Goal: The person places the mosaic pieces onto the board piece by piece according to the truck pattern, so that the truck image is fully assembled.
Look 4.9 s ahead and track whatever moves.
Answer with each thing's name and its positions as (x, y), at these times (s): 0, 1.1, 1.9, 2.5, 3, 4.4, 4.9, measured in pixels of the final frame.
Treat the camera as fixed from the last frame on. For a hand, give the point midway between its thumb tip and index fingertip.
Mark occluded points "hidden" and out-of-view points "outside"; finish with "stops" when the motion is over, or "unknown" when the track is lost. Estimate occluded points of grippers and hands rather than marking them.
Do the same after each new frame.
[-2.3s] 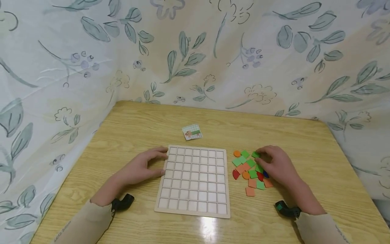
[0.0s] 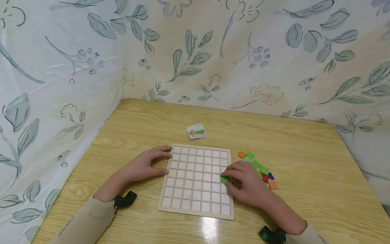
green square tile: (256, 165) hidden (256, 164) (258, 160) (259, 160) (225, 188) (226, 188)
right hand: (225, 180) (238, 171) (257, 165) (258, 162) (260, 161) (227, 190) (227, 190)

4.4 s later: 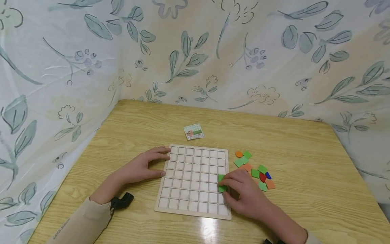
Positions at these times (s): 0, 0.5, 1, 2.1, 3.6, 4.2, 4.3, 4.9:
green square tile: (255, 174) (255, 174) (255, 174) (255, 173) (256, 168) (234, 173) (227, 176) (213, 177)
right hand: (223, 191) (224, 191) (224, 191) (256, 171) (256, 170) (234, 174) (228, 177) (213, 178)

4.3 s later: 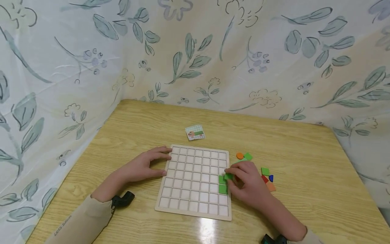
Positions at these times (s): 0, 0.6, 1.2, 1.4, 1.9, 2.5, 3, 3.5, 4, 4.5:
green square tile: (228, 177) (215, 178) stops
right hand: (229, 178) (214, 179) (213, 178) (214, 178) (215, 179) (246, 163) (254, 157) (252, 160) stops

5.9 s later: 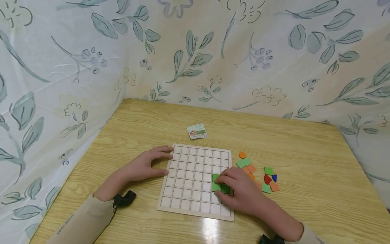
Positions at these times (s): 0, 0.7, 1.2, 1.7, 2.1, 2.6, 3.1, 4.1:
green square tile: (269, 171) (269, 171) (269, 171) (269, 171) (269, 171) (269, 171) (268, 170) (258, 168)
right hand: (217, 190) (217, 190) (239, 180) (264, 187) (267, 190) (273, 177) (270, 172) (260, 169)

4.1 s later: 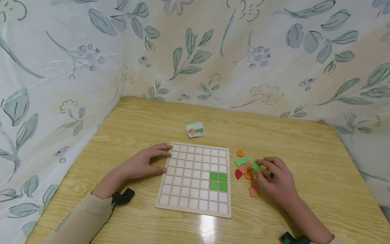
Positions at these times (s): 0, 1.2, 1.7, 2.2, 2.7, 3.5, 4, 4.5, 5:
green square tile: (256, 165) (206, 175) stops
orange round tile: (249, 175) (249, 175) (249, 175) (249, 175) hidden hidden (256, 175) stops
right hand: (258, 167) (207, 176) (207, 176) (208, 175) (217, 173) (247, 178) (260, 182) (264, 187) (266, 185)

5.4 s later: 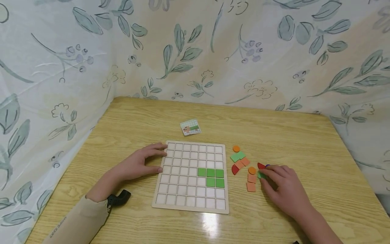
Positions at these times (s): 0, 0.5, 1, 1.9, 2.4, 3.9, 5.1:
light green square tile: (261, 176) (260, 175) (258, 174) (220, 173) (205, 177) (201, 182) (201, 181)
right hand: (262, 177) (261, 178) (260, 177) (221, 174) (205, 179) (202, 183) (230, 158)

